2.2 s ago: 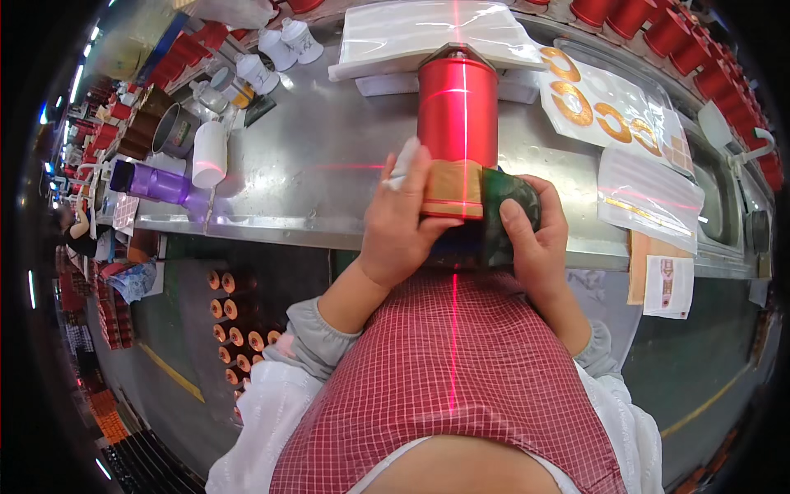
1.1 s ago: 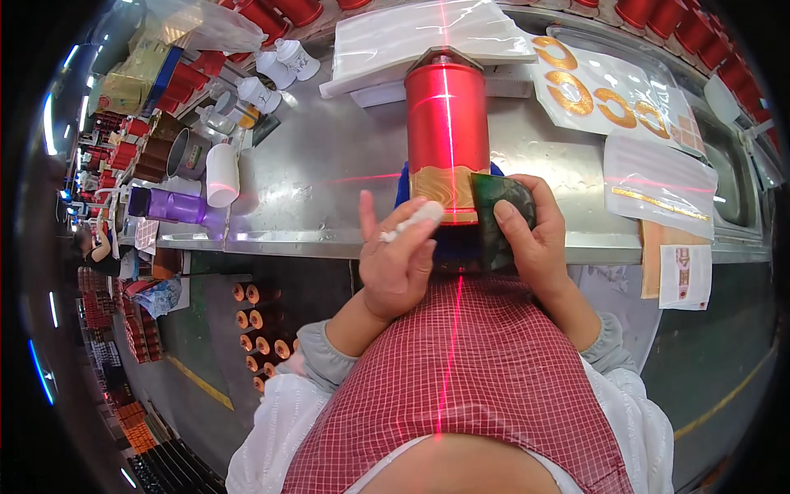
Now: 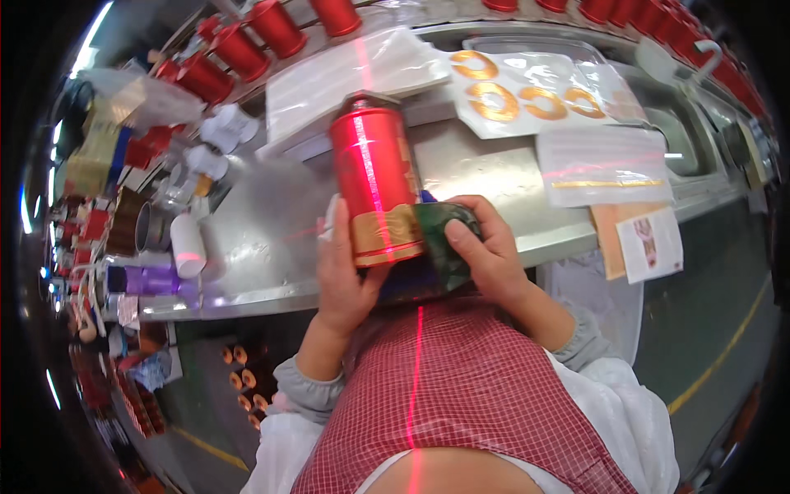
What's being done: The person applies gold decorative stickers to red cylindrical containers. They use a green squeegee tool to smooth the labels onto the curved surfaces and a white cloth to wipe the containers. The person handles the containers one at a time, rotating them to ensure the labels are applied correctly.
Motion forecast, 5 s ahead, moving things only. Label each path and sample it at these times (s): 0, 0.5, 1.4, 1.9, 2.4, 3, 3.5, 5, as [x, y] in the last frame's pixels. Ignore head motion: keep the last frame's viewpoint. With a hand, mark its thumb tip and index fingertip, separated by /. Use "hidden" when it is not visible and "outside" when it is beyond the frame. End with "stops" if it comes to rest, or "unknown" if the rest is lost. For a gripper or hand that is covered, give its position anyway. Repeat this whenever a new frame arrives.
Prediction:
red bottle with gold base band: [375, 183] [374, 191] [360, 219] [361, 219] [364, 217] [384, 181] [380, 176] [388, 191]
square gold character sticker: hidden hidden hidden hidden [601, 67] [393, 164] [377, 224] hidden
left hand: [393, 256]/[341, 202] [392, 268]/[378, 226] [391, 298]/[364, 260] [392, 299]/[362, 262] [394, 295]/[366, 259] [364, 228]/[362, 194] [359, 224]/[357, 218] [409, 273]/[351, 198]
right hand: [448, 229]/[441, 206] [649, 130]/[630, 113] [601, 77]/[603, 63] [610, 83]/[615, 76] [606, 56]/[609, 56] [402, 163]/[412, 152] [405, 228]/[416, 208] [542, 83]/[547, 80]

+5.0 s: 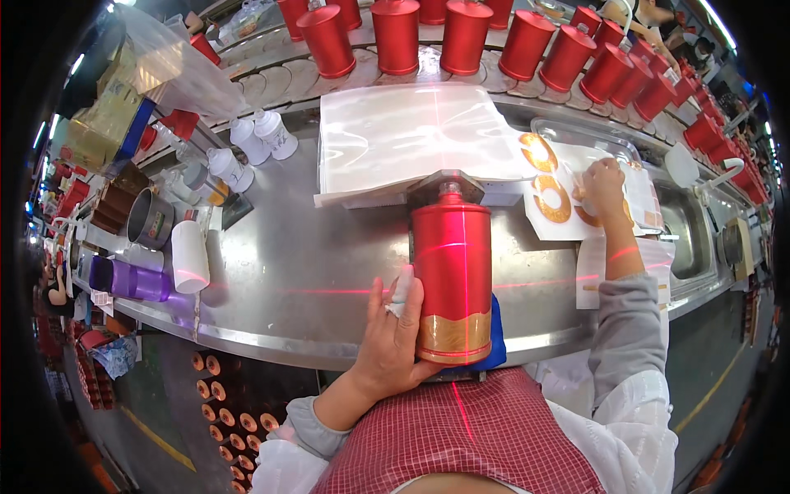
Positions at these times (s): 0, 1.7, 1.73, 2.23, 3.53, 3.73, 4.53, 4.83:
left hand: [454, 358]/[415, 280] [448, 262]/[408, 209] [448, 263]/[407, 210] [457, 264]/[407, 207] [450, 257]/[404, 207] [451, 257]/[404, 208] [461, 264]/[404, 207] unknown
right hand: [583, 174]/[588, 172] [466, 263]/[485, 245] [465, 264]/[484, 245] [462, 265]/[484, 242] [461, 264]/[483, 240] [460, 256]/[483, 239] [499, 233]/[494, 208] [493, 233]/[488, 213]

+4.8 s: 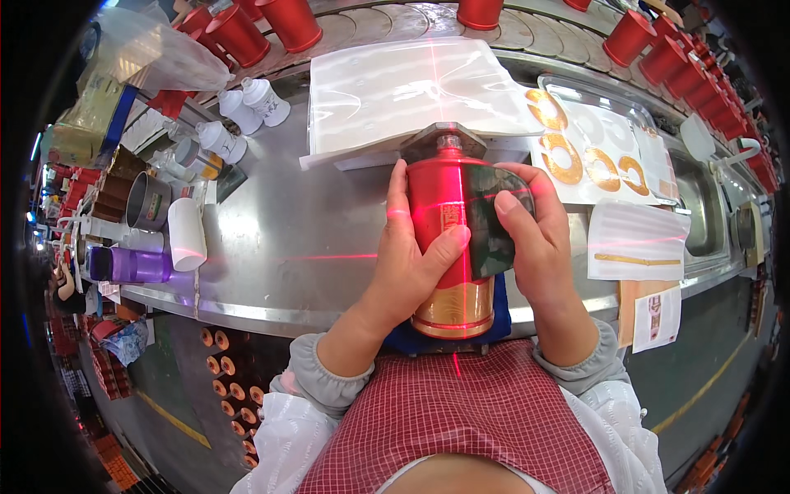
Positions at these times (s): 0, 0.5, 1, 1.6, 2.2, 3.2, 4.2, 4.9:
right hand: [500, 194]/[495, 171] [501, 203]/[498, 177] [500, 207]/[496, 179] [502, 206]/[498, 178] [501, 208]/[498, 178] [470, 222]/[491, 163] stops

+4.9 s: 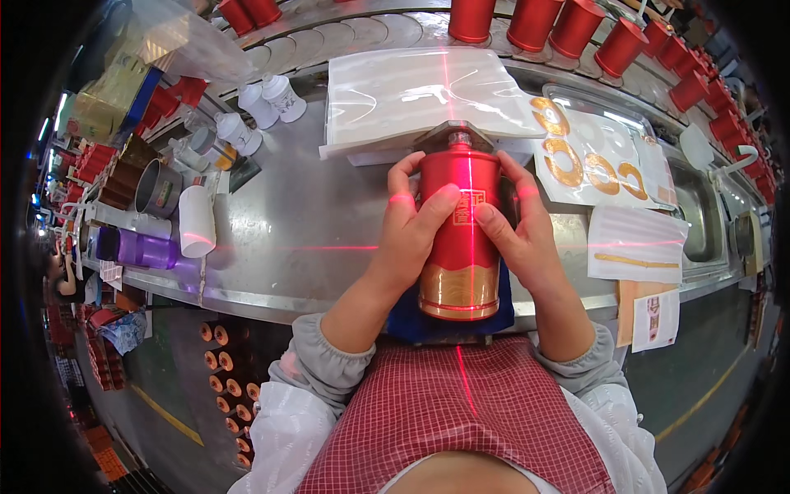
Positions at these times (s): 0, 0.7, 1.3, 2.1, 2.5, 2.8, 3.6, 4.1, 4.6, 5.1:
red bottle with gold base band: [459, 231] [461, 229] [461, 232] [463, 232] [463, 231] [465, 222] [241, 379] [256, 359] stops
dark green squeegee: [509, 201] [531, 202] [516, 203] [493, 204] [540, 237] hidden hidden [452, 119] [436, 57] outside
square gold character sticker: [468, 207] [469, 206] [469, 205] [470, 205] [471, 194] [471, 186] [252, 383] hidden hidden hidden
left hand: [451, 190]/[426, 157] [449, 197]/[432, 157] [412, 195]/[419, 159] [433, 263]/[428, 190] [492, 274]/[504, 238] [422, 118]/[458, 127] [225, 378]/[217, 378] [258, 363]/[255, 366] [261, 365]/[257, 366] [239, 378]/[231, 373]
right hand: [476, 209]/[501, 157] [516, 198]/[524, 156] [466, 178]/[459, 159] [503, 182]/[506, 165] [535, 270]/[546, 210] [487, 291]/[502, 234] [313, 316]/[273, 288] [439, 94]/[430, 62] outside outside

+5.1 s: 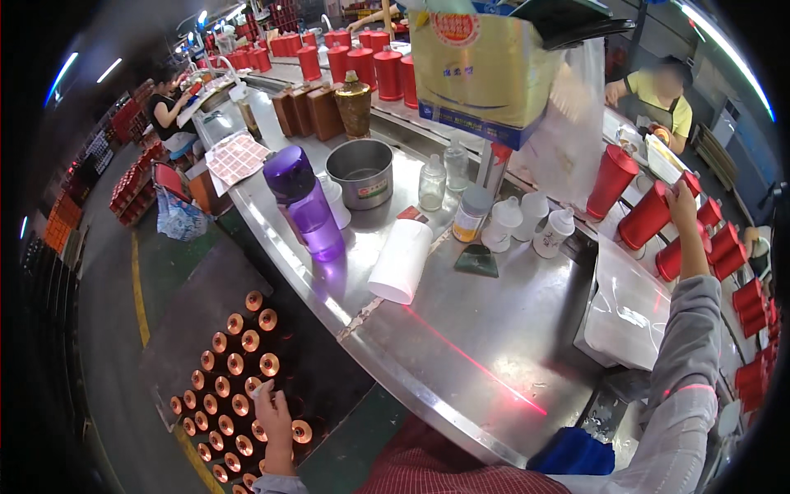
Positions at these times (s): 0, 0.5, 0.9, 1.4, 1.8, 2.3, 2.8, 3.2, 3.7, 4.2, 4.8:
red cylindrical bottle: [647, 216] [689, 282] [561, 389] [558, 398] [544, 416] [504, 415] [493, 412] [500, 415] [558, 416] [568, 434] [571, 426]
dark green squeegee: [720, 299] [739, 253] hidden hidden hidden hidden hidden hidden [679, 415] hidden hidden
gold ring sticker: [676, 371] [676, 371] [676, 371] [676, 371] [676, 371] [657, 358] [665, 354] [678, 358] [670, 374] [582, 412] [575, 413]
left hand: [279, 395]/[271, 382] [517, 403]/[509, 338] [584, 353]/[581, 332] [577, 396]/[553, 320] [539, 452]/[518, 367] [508, 448]/[476, 369] [494, 454]/[473, 378] [496, 456]/[491, 384] [547, 453]/[556, 375] [540, 467]/[554, 384] [530, 412]/[524, 392]
right hand: [667, 188]/[674, 188] [723, 245]/[727, 248] [618, 361]/[618, 330] [565, 423]/[594, 370] [646, 421]/[643, 409] [666, 359]/[671, 354] [674, 355]/[676, 354] [685, 358]/[685, 358] [704, 373]/[696, 356] [612, 413]/[603, 419] [599, 432]/[601, 402]

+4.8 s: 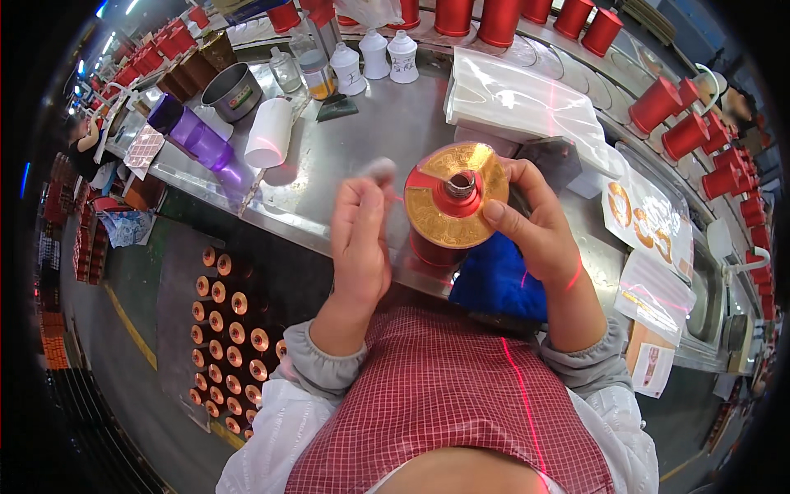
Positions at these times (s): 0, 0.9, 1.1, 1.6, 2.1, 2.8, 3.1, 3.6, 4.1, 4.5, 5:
red cylindrical bottle: [452, 207] [451, 196] [450, 195] [450, 195] [451, 198] [462, 194] [460, 187] [465, 191] [469, 197] [470, 187] [456, 194]
gold ring sticker: [457, 195] [454, 183] [453, 180] [453, 180] [457, 180] [469, 180] [466, 176] [468, 186] [471, 190] [474, 174] [457, 181]
left hand: [386, 197]/[379, 182] [437, 210]/[417, 156] [435, 205]/[418, 154] [439, 204]/[421, 155] [419, 174]/[419, 152] [473, 239]/[466, 213] [481, 249]/[474, 223] [481, 217]/[417, 150] [467, 218]/[441, 138] [422, 154]/[416, 119] [414, 189]/[422, 136]
right hand: [490, 206]/[486, 177] [488, 187]/[475, 159] [483, 188]/[474, 156] [483, 187]/[476, 155] [476, 189]/[473, 159] [491, 178]/[491, 165] [483, 179]/[482, 152] [486, 188]/[483, 157] [481, 159]/[476, 151] [496, 206]/[500, 144] [500, 221]/[508, 161]

